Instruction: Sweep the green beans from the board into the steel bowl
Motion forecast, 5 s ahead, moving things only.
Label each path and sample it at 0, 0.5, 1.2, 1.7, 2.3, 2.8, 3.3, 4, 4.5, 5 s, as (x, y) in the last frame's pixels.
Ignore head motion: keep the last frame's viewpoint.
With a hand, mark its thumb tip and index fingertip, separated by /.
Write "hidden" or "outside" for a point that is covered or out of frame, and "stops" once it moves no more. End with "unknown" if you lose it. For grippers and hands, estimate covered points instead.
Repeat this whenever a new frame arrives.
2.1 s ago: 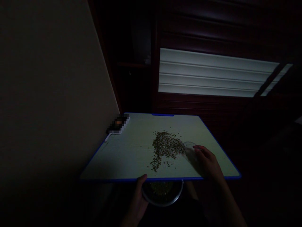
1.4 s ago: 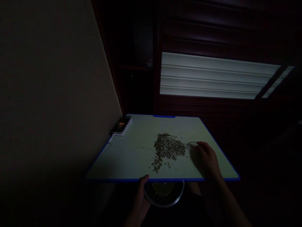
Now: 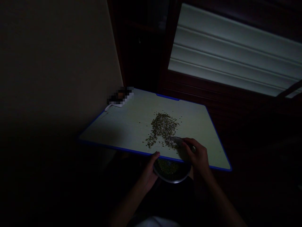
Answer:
clear plastic scoop: (177, 143) (178, 146) (191, 149) (191, 151) (186, 151) (182, 153) (181, 154) (181, 153) (181, 153) (184, 151)
right hand: (183, 145)/(183, 140) (184, 148)/(183, 144) (199, 149)/(200, 144) (196, 150)/(196, 146) (193, 151)/(193, 146) (188, 151)/(187, 148) (190, 153)/(188, 150) (188, 152)/(187, 149) (189, 152)/(188, 147) (191, 150)/(190, 146)

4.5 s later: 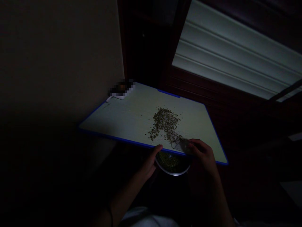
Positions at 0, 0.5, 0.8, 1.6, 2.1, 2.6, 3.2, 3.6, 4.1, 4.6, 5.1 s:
right hand: (190, 145)/(188, 140) (191, 143)/(190, 140) (190, 144)/(189, 141) (189, 144)/(187, 142) (189, 145)/(188, 143) (191, 145)/(189, 143) (191, 146)/(188, 143) (190, 147)/(188, 144) (190, 142)/(188, 139) (184, 141)/(182, 138) (186, 142)/(183, 140)

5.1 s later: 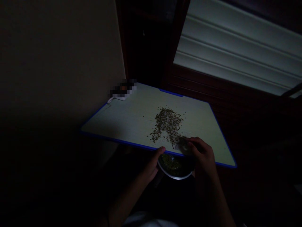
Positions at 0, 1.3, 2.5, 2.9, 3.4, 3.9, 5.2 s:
clear plastic scoop: (183, 144) (190, 145) (185, 146) (185, 146) (190, 141) (190, 142) (196, 146)
right hand: (190, 144)/(187, 142) (197, 143)/(195, 141) (193, 147)/(190, 145) (193, 147)/(192, 145) (198, 141)/(198, 136) (195, 141)/(194, 138) (204, 147)/(202, 145)

